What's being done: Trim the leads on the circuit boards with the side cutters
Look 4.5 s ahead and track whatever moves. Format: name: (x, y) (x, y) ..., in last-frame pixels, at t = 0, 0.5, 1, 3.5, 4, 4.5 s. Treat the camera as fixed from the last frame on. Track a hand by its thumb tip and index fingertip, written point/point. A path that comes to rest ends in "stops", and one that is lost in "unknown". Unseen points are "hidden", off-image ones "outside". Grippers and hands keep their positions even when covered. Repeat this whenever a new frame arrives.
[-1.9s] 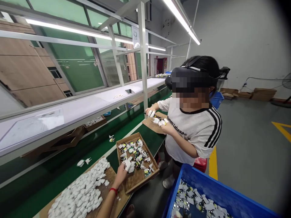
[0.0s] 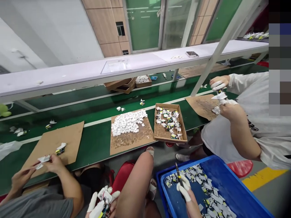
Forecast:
black and yellow side cutters: (180, 177) (158, 166) (158, 161) hidden hidden (136, 194)
circuit board with white plug: (105, 203) outside (95, 212) (123, 164) (127, 155) (120, 161)
left hand: (101, 186)/(106, 183) (61, 155)/(72, 153) (53, 150)/(58, 147) (124, 168)/(127, 157) (124, 158)/(129, 152) unknown
right hand: (179, 187)/(179, 187) (159, 169)/(159, 175) (158, 163)/(158, 166) unknown

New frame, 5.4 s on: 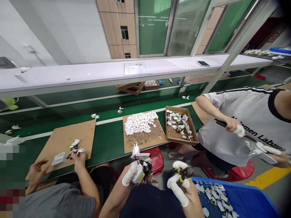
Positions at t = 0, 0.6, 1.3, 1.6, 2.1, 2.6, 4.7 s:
black and yellow side cutters: (182, 174) (168, 180) (184, 163) (187, 168) (173, 178) (176, 178) (179, 189)
circuit board with white plug: (142, 164) (144, 165) (144, 164) (147, 165) (147, 165) (145, 164) (150, 166)
left hand: (130, 165)/(136, 164) (136, 169)/(144, 166) (138, 169)/(144, 166) (141, 167)/(148, 166) (143, 172)/(147, 163) (139, 170)/(144, 163) (145, 168)/(149, 165)
right hand: (172, 182)/(169, 181) (171, 188)/(170, 186) (183, 169)/(178, 165) (187, 177)/(181, 182) (178, 184)/(181, 187) (177, 184)/(175, 187) (185, 189)/(176, 195)

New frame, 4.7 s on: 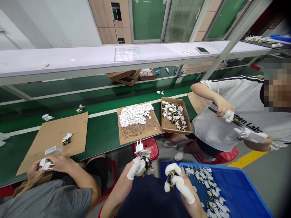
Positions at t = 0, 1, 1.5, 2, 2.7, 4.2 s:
black and yellow side cutters: (171, 179) (169, 157) (162, 164) (161, 166) (160, 169) (162, 171)
circuit board with white plug: (143, 159) (139, 156) (139, 154) (138, 155) (142, 158) (140, 162)
left hand: (137, 161)/(142, 157) (133, 158)/(139, 153) (134, 160)/(139, 154) (133, 160)/(141, 155) (140, 161)/(146, 160) (134, 161)/(135, 153)
right hand: (176, 179)/(167, 184) (173, 164)/(169, 175) (170, 178)/(162, 175) unknown

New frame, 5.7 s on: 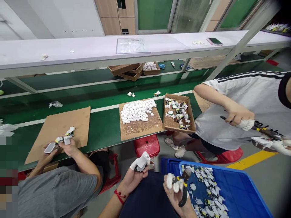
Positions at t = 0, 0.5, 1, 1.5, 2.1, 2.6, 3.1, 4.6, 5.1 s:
black and yellow side cutters: (184, 182) (176, 170) (175, 153) (173, 157) (171, 161) (160, 182) (154, 180) (153, 174) (168, 155)
circuit board with white plug: (142, 162) (139, 156) (140, 156) (141, 157) (146, 157) (135, 168) (132, 175) (125, 177) (139, 170)
left hand: (141, 158)/(148, 159) (138, 156)/(145, 156) (140, 156)/(146, 154) (140, 156)/(145, 153) (148, 161)/(144, 145) (138, 168)/(138, 146) (134, 182)/(136, 153) (128, 184)/(129, 158) (138, 176)/(137, 152)
right hand: (183, 180)/(175, 191) (182, 175)/(180, 174) (180, 170)/(171, 163) unknown

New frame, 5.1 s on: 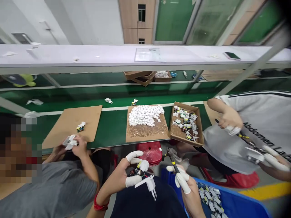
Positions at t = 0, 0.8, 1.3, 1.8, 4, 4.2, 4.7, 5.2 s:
black and yellow side cutters: (174, 164) (209, 183) (201, 179) (177, 172) hidden hidden hidden (181, 162)
circuit board with white plug: (144, 173) (142, 166) (144, 185) (130, 178) hidden hidden hidden hidden
circuit board with white plug: hidden hidden hidden hidden hidden hidden (172, 123) (149, 141)
left hand: (143, 178)/(143, 154) (142, 172)/(140, 152) (141, 202)/(141, 160) (119, 183)/(142, 166) (189, 129)/(188, 127) (192, 131)/(190, 129) (171, 122)/(173, 121) (144, 140)/(152, 138)
right hand: (175, 176)/(171, 176) (220, 204)/(206, 182) (218, 203)/(206, 200) (183, 197)/(178, 201) unknown

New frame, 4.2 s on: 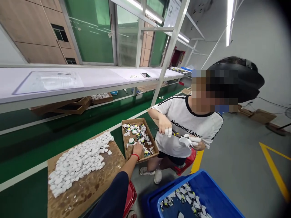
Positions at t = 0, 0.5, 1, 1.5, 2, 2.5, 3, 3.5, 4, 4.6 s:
circuit board with white plug: hidden (121, 158) outside hidden hidden hidden hidden hidden hidden hidden
left hand: (147, 148)/(145, 146) (119, 157)/(122, 153) outside unknown

